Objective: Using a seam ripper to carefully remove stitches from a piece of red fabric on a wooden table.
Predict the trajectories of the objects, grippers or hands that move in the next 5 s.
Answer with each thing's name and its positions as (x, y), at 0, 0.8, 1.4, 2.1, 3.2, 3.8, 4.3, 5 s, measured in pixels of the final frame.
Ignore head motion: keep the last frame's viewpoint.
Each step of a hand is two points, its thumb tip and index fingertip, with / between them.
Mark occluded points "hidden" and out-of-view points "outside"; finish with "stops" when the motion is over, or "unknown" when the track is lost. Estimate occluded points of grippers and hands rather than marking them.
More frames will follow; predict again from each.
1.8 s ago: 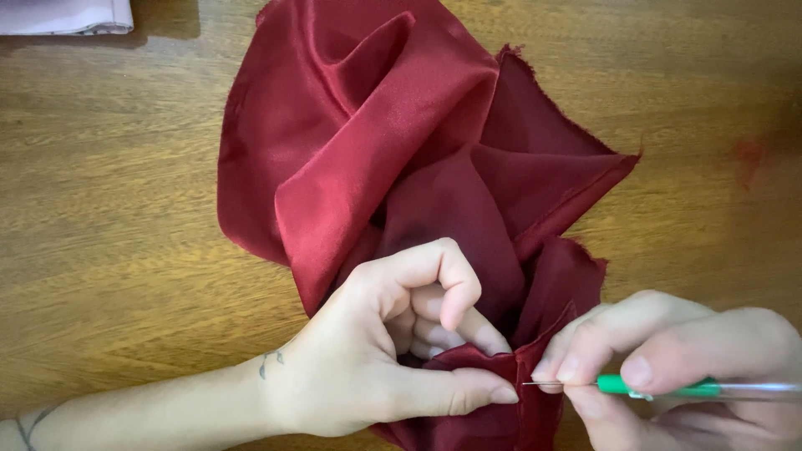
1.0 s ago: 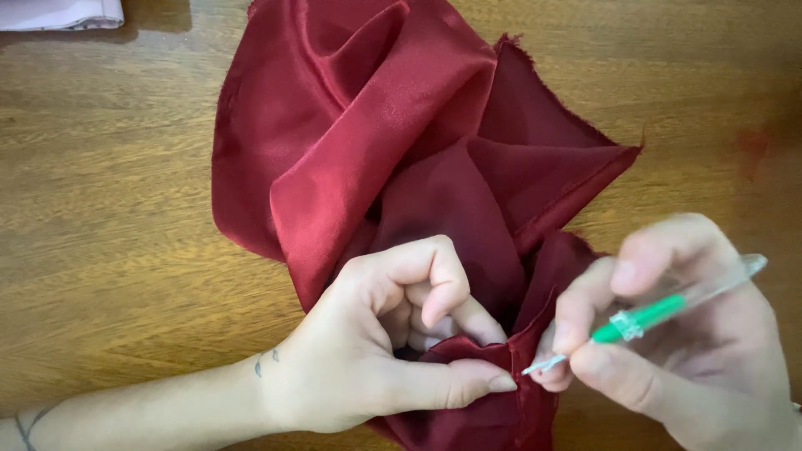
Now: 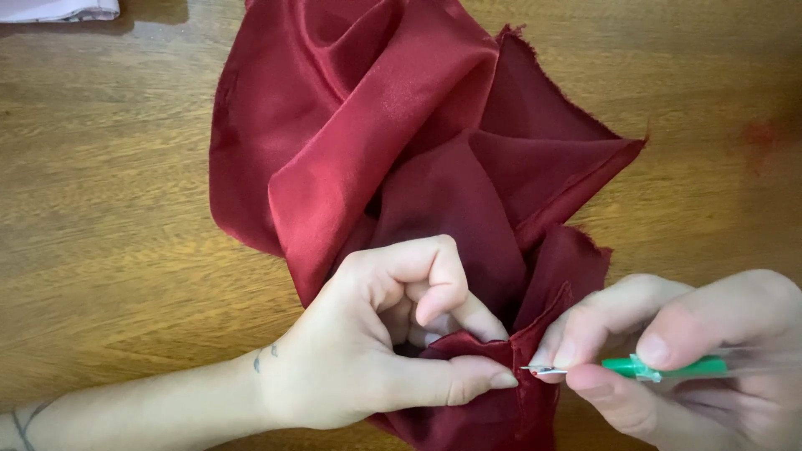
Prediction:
green seam ripper with clear cap: (664, 366) (625, 326) (663, 352) (654, 348) (656, 369) (647, 349) (597, 299) (659, 341)
left hand: (506, 380)/(416, 318) (504, 374)/(413, 314) (503, 369)/(414, 313) (507, 372)/(415, 316) (501, 366)/(414, 313) (505, 366)/(412, 315) (505, 358)/(413, 315) (502, 355)/(417, 331)
right hand: (590, 381)/(666, 349) (567, 365)/(613, 321) (590, 373)/(658, 335) (575, 370)/(642, 334) (591, 380)/(657, 347) (574, 377)/(636, 335) (560, 330)/(593, 305) (591, 358)/(657, 319)

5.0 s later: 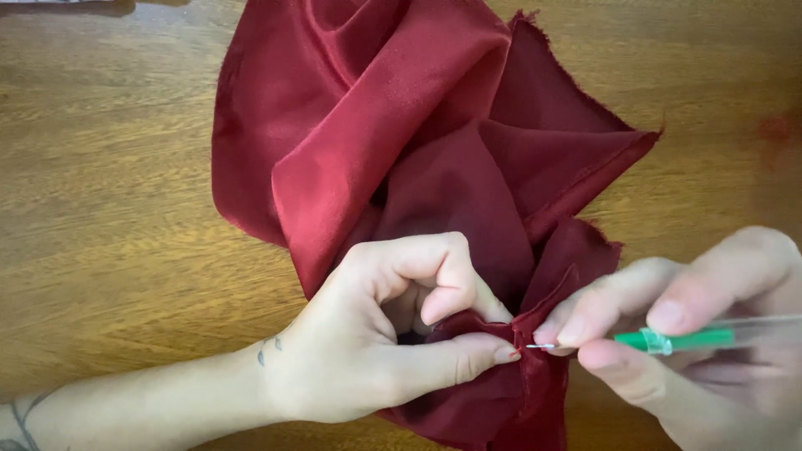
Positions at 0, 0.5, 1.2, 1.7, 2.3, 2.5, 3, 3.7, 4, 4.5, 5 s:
green seam ripper with clear cap: (674, 340) (664, 358) (655, 349) (646, 319) (602, 292) (674, 295) (667, 359) (658, 367) (650, 362) (652, 334) (660, 354)
left hand: (511, 351)/(424, 326) (511, 351)/(421, 320) (507, 351)/(415, 324) (512, 353)/(416, 327) (516, 364)/(406, 353) (506, 346)/(405, 347) (510, 346)/(416, 346) (508, 350)/(412, 344) stops
right hand: (602, 356)/(672, 317) (591, 362)/(667, 335) (579, 357)/(650, 329) (580, 350)/(631, 314) (577, 322)/(598, 299) (654, 337)/(653, 296) (606, 365)/(669, 341) (584, 352)/(647, 359) (583, 359)/(655, 339) (612, 379)/(641, 328) (590, 359)/(667, 335)

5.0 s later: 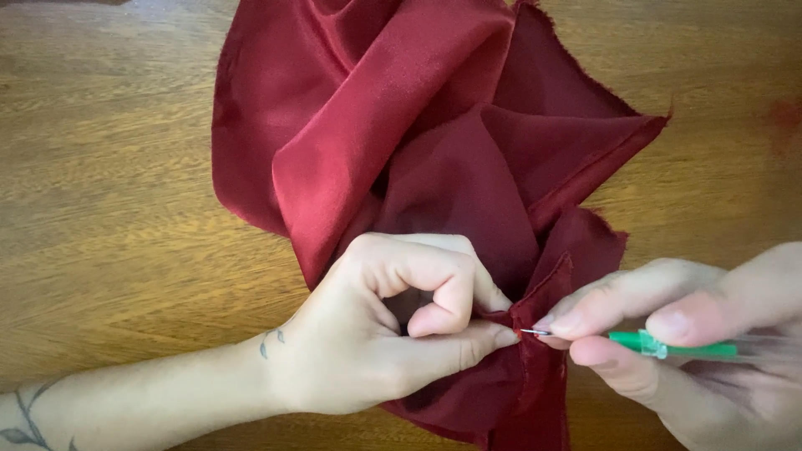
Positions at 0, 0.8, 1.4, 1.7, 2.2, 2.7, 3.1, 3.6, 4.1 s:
red satin fabric: (417, 173) (416, 171) (414, 172) (415, 171) (411, 173) (417, 173) (420, 176) (419, 186) (435, 194)
green seam ripper with clear cap: (668, 346) (664, 359) (661, 355) (655, 354) (629, 339) (769, 334) (620, 374) (631, 332) (699, 363)
left hand: (508, 337)/(408, 334) (507, 336)/(404, 332) (507, 335)/(404, 331) (511, 336)/(401, 334) (503, 316)/(398, 324) (516, 331)/(422, 311) (522, 344)/(437, 320) (531, 328)/(424, 304) (534, 334)/(441, 312)
right hand: (595, 352)/(676, 326) (595, 346)/(648, 344) (591, 349)/(656, 334) (582, 351)/(639, 329) (588, 389)/(617, 336) (702, 331)/(693, 327) (544, 322)/(551, 306) (566, 283)/(602, 316) (616, 313)/(593, 306)

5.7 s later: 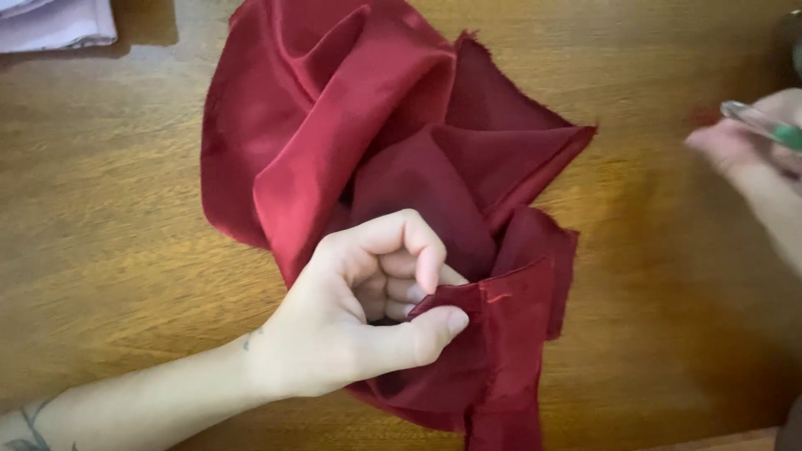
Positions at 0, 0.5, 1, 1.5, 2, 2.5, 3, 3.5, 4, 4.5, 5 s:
green seam ripper with clear cap: (777, 130) (648, 357) (587, 343) (594, 340) (623, 313) (661, 292) (602, 294) (617, 244) (634, 266) (622, 283) (587, 259)
left hand: (461, 320)/(416, 296) (465, 312)/(406, 288) (480, 347)/(425, 288) (485, 346)/(427, 298) (478, 327)/(417, 291) (478, 337)/(400, 292) (472, 323)/(404, 288) (458, 324)/(410, 284) (459, 316)/(417, 272) (455, 307)/(479, 302) (492, 314)/(477, 314)
right hand: (699, 129)/(732, 135) (521, 389)/(644, 361) (491, 340)/(578, 358) (516, 312)/(579, 352) (490, 333)/(593, 340) (514, 291)/(612, 318) (487, 351)/(579, 320) (517, 300)/(592, 286) (528, 299)/(598, 299) (502, 338)/(585, 312) (496, 333)/(567, 297)

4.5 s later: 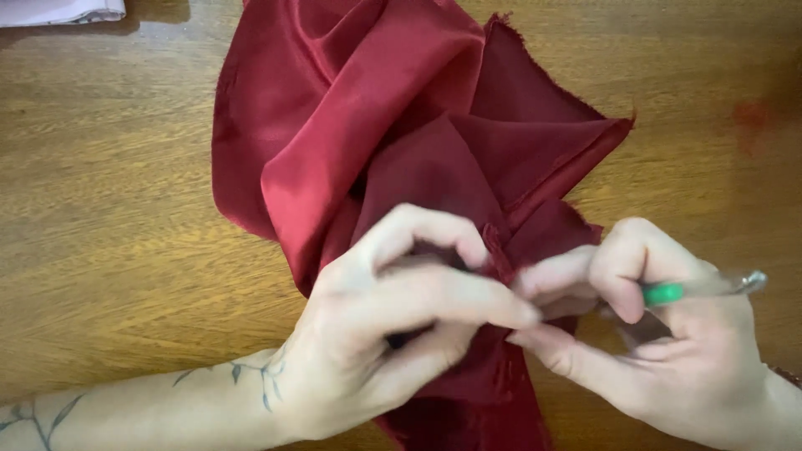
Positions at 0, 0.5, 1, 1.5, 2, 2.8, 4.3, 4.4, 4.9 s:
red satin fabric: (401, 184) (409, 186) (413, 181) (415, 185) (413, 186) (417, 181) (413, 175) (412, 178) (427, 180)
green seam ripper with clear cap: (668, 293) (630, 266) (623, 260) (599, 272) (619, 268) (621, 231) (630, 230) (651, 214) (777, 304)
left hand: (483, 313)/(513, 310) (530, 326)/(514, 326) (519, 332)/(502, 329) (508, 331)/(498, 357) (490, 309)/(509, 358) (495, 299)/(515, 313) (454, 312)/(476, 347) (464, 319)/(475, 355) (490, 292)/(489, 296)
right hand: (529, 344)/(623, 323) (524, 341)/(604, 306) (525, 337)/(602, 298) (514, 349)/(587, 308) (531, 352)/(596, 309) (536, 299)/(609, 273) (537, 305)/(617, 272) (552, 277)/(635, 257) (591, 274)/(658, 302)

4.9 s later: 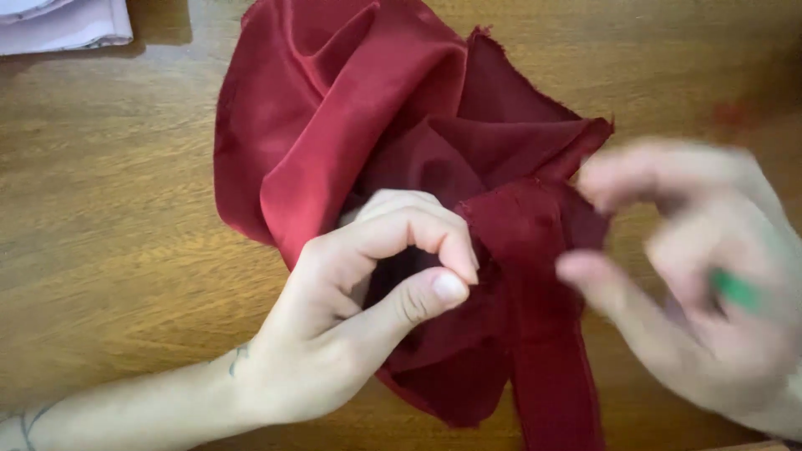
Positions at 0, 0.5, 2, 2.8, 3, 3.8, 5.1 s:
red satin fabric: (403, 182) (403, 182) (397, 191) (399, 180) (393, 184) (396, 185) (373, 182)
green seam ripper with clear cap: (736, 289) hidden (656, 248) (596, 271) (557, 267) (713, 317) (630, 338)
left hand: (463, 282)/(465, 287) (523, 370)/(543, 333) (502, 361)/(473, 290) (484, 357)/(446, 267) (488, 357)/(441, 277) (477, 336)/(447, 263) (475, 345)/(447, 262)
right hand: (568, 268)/(630, 292) (606, 314)/(566, 305) (534, 304)/(640, 283) (532, 383)/(529, 337) (506, 345)/(503, 337) (699, 332)/(674, 322) (549, 339)/(589, 330)

